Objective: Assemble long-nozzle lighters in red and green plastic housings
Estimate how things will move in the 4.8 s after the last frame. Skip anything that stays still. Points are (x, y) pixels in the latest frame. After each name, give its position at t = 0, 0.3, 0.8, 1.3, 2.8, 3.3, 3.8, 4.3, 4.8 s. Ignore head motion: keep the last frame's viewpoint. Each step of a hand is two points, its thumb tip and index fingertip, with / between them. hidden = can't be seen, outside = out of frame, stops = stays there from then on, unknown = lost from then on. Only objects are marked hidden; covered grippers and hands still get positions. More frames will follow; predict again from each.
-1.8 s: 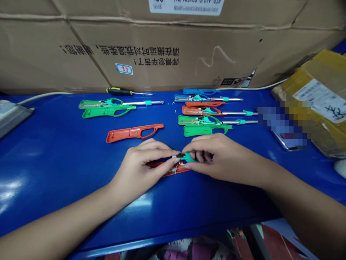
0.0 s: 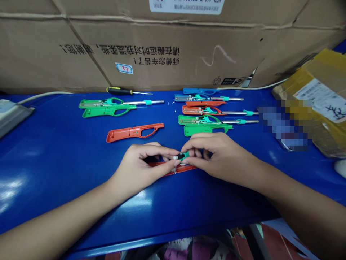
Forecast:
teal plastic trigger: (185, 155) (185, 156) (184, 158) (185, 159) (185, 165) (185, 162) (187, 158) (186, 159) (185, 160)
left hand: (178, 163)/(181, 155) (178, 163)/(180, 157) (176, 161)/(178, 156) (176, 163)/(179, 158) (179, 173)/(184, 161) (177, 171)/(173, 161) (177, 168)/(183, 164) (178, 169)/(185, 168) (179, 170)/(188, 168)
right hand: (185, 158)/(182, 158) (183, 158)/(183, 159) (190, 165)/(178, 157) (201, 166)/(180, 163) (194, 166)/(184, 168) (197, 162)/(183, 164) (197, 158)/(184, 158) (196, 160)/(185, 161) (195, 162)/(184, 164)

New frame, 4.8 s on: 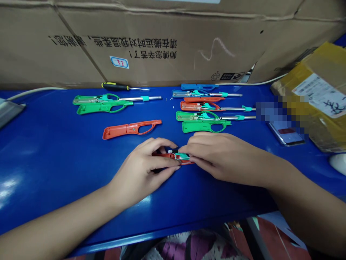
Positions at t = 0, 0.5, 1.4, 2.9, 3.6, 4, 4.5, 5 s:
left hand: (177, 166)/(186, 165) (176, 166)/(185, 165) (176, 168)/(185, 166) (175, 166)/(182, 161) (177, 167)/(182, 159) (177, 165)/(182, 155) (171, 157)/(175, 158) (172, 156)/(175, 157)
right hand: (193, 158)/(182, 160) (192, 160)/(182, 166) (190, 161)/(177, 156) (190, 162)/(180, 159) (193, 157)/(193, 165) (192, 157)/(194, 165) (192, 158)/(193, 165) (193, 157)/(188, 159)

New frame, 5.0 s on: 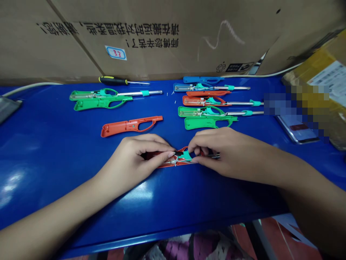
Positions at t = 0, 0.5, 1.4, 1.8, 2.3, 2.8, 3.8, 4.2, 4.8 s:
left hand: (173, 155)/(177, 156) (174, 156)/(178, 156) (177, 157)/(179, 155) (176, 158)/(179, 157) (176, 155)/(181, 154) (177, 156)/(182, 154) (176, 158)/(180, 154) (182, 169)/(180, 149) (181, 166)/(183, 151)
right hand: (196, 156)/(191, 158) (195, 160)/(186, 158) (192, 159)/(186, 155) (195, 157)/(187, 156) (195, 157)/(185, 156) (193, 152)/(185, 156) (183, 149)/(182, 154) (186, 149)/(185, 155) (186, 148)/(188, 155)

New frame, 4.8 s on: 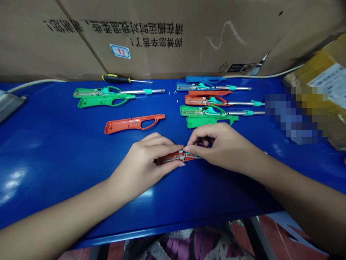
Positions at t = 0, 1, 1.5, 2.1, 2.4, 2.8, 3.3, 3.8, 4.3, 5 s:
open red lighter body with metal nozzle: (183, 157) (186, 158) (186, 158) (187, 157) (188, 156) (189, 157) (188, 157) (189, 152) (188, 148) (189, 148)
teal plastic trigger: (190, 153) (196, 154) (195, 154) (198, 153) (199, 153) (200, 154) (199, 154) (205, 142) (197, 138) (208, 139)
left hand: (183, 164)/(185, 149) (184, 165)/(187, 155) (184, 165)/(189, 156) (185, 167)/(190, 157) (185, 167)/(190, 156) (185, 168)/(189, 159) (185, 167)/(189, 159) (181, 163)/(188, 153) (175, 157)/(186, 144) (177, 156)/(189, 146)
right hand: (188, 146)/(190, 153) (189, 147)/(192, 153) (188, 145)/(194, 150) (183, 149)/(195, 154) (183, 150)/(195, 155) (190, 150)/(197, 156) (189, 150)/(198, 153) (200, 135)/(201, 140) (198, 139)/(192, 140) (204, 144)/(196, 140)

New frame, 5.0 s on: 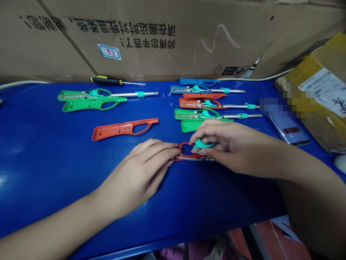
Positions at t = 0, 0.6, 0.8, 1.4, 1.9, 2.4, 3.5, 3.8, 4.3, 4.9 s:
teal plastic trigger: (203, 144) (194, 144) (191, 150) (189, 151) (188, 151) stops
left hand: (171, 163)/(183, 152) (165, 167)/(183, 153) (165, 168)/(182, 152) (162, 167)/(181, 152) stops
right hand: (199, 150)/(190, 146) (198, 147)/(190, 144) (194, 152)/(187, 149) (197, 151)/(194, 151) (197, 151)/(194, 158) (194, 151)/(192, 159) (194, 152)/(197, 160) (196, 152)/(194, 160) (195, 150)/(191, 157) (215, 154)/(216, 155)

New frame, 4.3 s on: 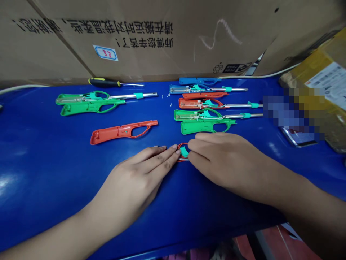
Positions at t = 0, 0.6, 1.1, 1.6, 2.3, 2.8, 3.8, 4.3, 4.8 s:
open red lighter body with metal nozzle: (183, 155) (186, 154) (186, 155) (185, 155) (180, 155) (180, 158) (187, 162) stops
teal plastic trigger: (184, 152) (187, 153) (186, 153) (186, 151) (184, 150) (184, 155) (188, 162) stops
left hand: (163, 172)/(182, 156) (162, 170)/(183, 154) (163, 171)/(183, 153) (165, 169)/(181, 150) (169, 167)/(181, 146) (170, 168)/(183, 149) (170, 172)/(188, 152) (169, 172)/(190, 154) (168, 172)/(190, 157)
right hand: (196, 155)/(192, 161) (217, 157)/(218, 158) (201, 154)/(202, 156) (197, 154)/(199, 159) (200, 154)/(198, 159) (198, 154)/(196, 163) (198, 162)/(201, 153) (197, 165)/(199, 161) (197, 163)/(201, 161)

